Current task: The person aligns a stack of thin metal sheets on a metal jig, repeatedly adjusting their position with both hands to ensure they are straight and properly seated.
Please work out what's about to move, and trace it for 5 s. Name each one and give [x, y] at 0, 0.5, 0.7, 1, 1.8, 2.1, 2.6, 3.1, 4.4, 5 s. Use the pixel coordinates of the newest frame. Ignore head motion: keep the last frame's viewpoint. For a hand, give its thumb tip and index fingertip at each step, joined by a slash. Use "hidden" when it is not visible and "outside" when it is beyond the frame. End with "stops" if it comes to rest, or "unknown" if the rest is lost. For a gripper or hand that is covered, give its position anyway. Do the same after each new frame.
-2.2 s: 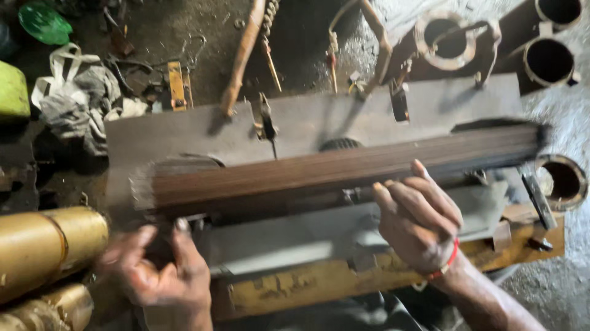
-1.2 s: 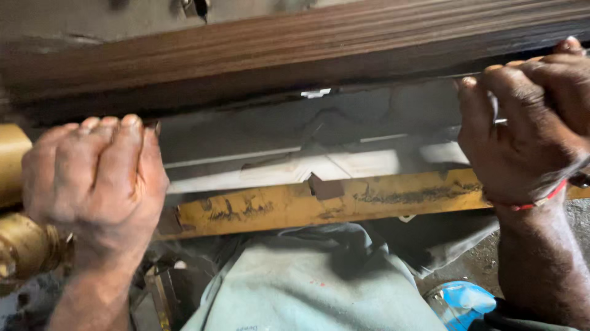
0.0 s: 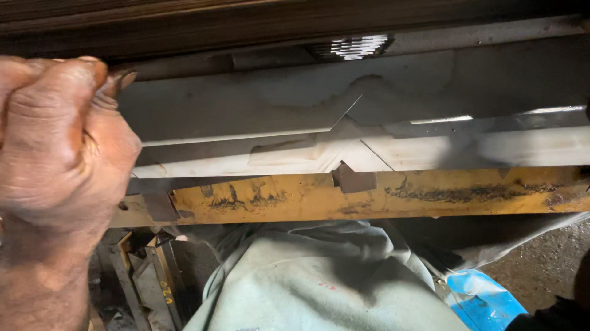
thin notched metal sheet: [350, 78] [342, 77] [346, 74] [339, 90] [380, 116] [359, 109] [357, 134] [425, 28] outside [483, 9]
left hand: [85, 99]/[94, 90] [110, 75]/[105, 75] [131, 77]/[119, 78] [166, 59]/[156, 67] [213, 114]/[237, 74] [213, 126]/[239, 75] [231, 146]/[253, 104] [557, 72]/outside outside outside

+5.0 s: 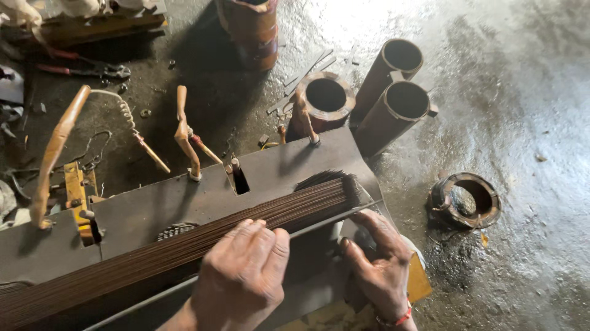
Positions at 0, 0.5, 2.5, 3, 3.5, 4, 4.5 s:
thin notched metal sheet: [217, 272] [299, 238] [188, 277] [135, 304] [137, 306] [149, 291] [150, 293]
left hand: [277, 251]/[282, 226] [269, 239]/[270, 227] [97, 299]/[90, 307] [94, 303]/[100, 302] [85, 312]/[100, 310] [82, 305]/[99, 307] [72, 306]/[96, 315]
right hand: [348, 242]/[357, 214] [368, 247]/[371, 223] [370, 213]/[366, 211] unknown

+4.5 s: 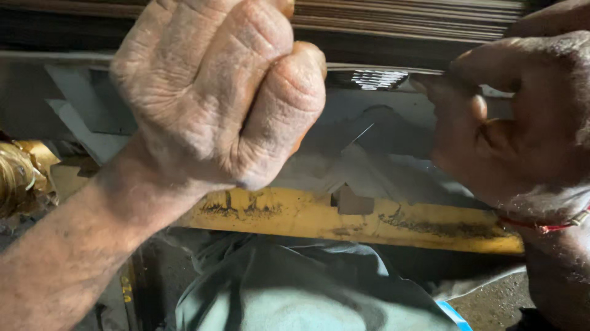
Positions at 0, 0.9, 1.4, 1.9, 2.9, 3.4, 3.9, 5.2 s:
thin notched metal sheet: [346, 69] [358, 69] [388, 66] [375, 55] [364, 67] [357, 63] [365, 73] [329, 77]
black-handled knife: hidden hidden hidden hidden hidden hidden outside [473, 181]
left hand: [245, 21]/[279, 61] [263, 25]/[279, 56] [310, 28]/[312, 35] [313, 45]/[300, 35] [319, 28]/[313, 35] [298, 23]/[315, 38] [122, 68]/[132, 65] [44, 93]/[22, 48]
right hand: [455, 96]/[456, 81] [453, 89]/[473, 75] outside outside [530, 208]/[505, 118] unknown

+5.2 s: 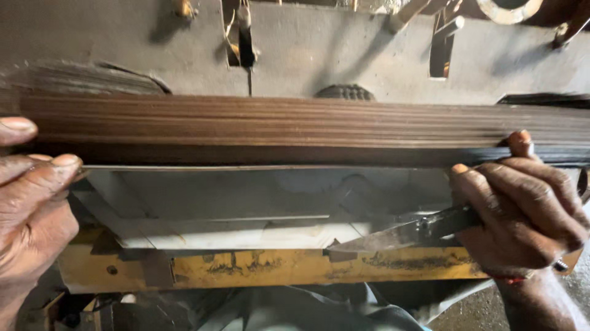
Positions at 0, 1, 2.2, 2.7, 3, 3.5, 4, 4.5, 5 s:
thin notched metal sheet: [313, 166] [149, 154] hidden hidden hidden hidden [168, 144] [155, 157] [247, 164]
black-handled knife: [419, 230] [97, 228] hidden hidden hidden hidden [237, 212] [185, 230] [99, 260]
left hand: [75, 186]/[68, 156] [74, 156]/[56, 143] [99, 131]/outside [168, 143]/[102, 120] [170, 145]/[164, 138] [96, 161]/[43, 130] [68, 166]/[4, 133] [78, 163]/[41, 147] [71, 167]/[51, 155]
right hand: [464, 215]/[461, 170] [204, 187]/[149, 150] unknown

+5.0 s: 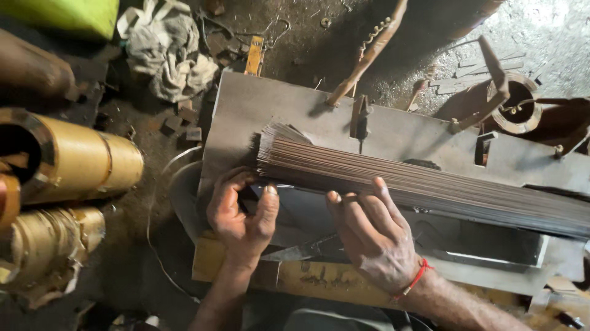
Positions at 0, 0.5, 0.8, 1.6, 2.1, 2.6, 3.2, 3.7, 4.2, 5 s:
thin notched metal sheet: [396, 206] [405, 212] [423, 216] [428, 220] [429, 219] [429, 219] hidden hidden hidden hidden
pile of grey metal sheets: [415, 241] [415, 241] [415, 241] [415, 241] [415, 241] [415, 241] [395, 237] [383, 233] [376, 245] [373, 245]
black-handled knife: [313, 248] [348, 273] [416, 269] [501, 285] [494, 281] [504, 282] outside [583, 266] stops
left hand: [272, 187]/[256, 178] [264, 190]/[253, 179] [263, 193]/[244, 183] [288, 210]/[299, 197] [298, 208]/[302, 196] [295, 209]/[299, 196] [366, 263]/[364, 210] [359, 267]/[364, 206] [348, 270]/[372, 220] [356, 277]/[379, 219]
right hand: [348, 228]/[333, 192] [384, 245]/[383, 218] [448, 248]/[451, 219] [527, 254]/[537, 241] [518, 257]/[531, 244] [526, 260]/[538, 241] outside [492, 282]/[503, 252] [453, 293]/[472, 237] [459, 293]/[470, 240]

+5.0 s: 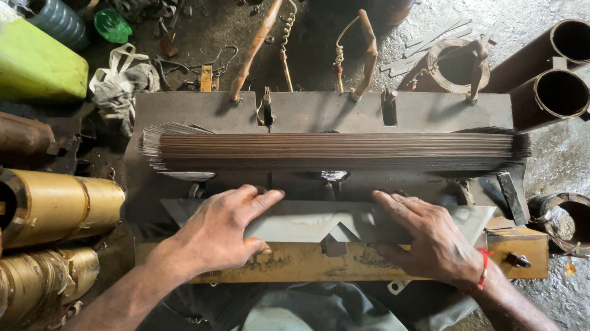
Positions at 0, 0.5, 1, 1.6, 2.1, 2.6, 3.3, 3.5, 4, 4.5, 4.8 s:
thin notched metal sheet: [332, 219] [329, 198] [308, 194] [229, 185] [206, 169] [196, 174] [250, 179] [279, 184] [302, 184] [297, 182] [302, 174]
pile of grey metal sheets: [334, 230] [321, 236] stops
left hand: [267, 249]/[281, 190] [265, 231]/[270, 183] [215, 205]/[206, 180] [180, 201]/[144, 181] [186, 198]/[130, 171] [174, 197]/[132, 170] [158, 181]/[161, 176] [141, 190]/[132, 186] [158, 197]/[138, 192] [161, 186]/[147, 182] [162, 173]/[137, 168]
right hand: [381, 249]/[378, 193] [384, 227]/[374, 190] [395, 206]/[400, 182] [264, 192]/[255, 179] [220, 166]/[213, 158] [214, 163]/[197, 151] [315, 171]/[307, 164] [378, 188]/[372, 181] [403, 182]/[399, 177] [381, 183]/[382, 177] [369, 183]/[378, 164]

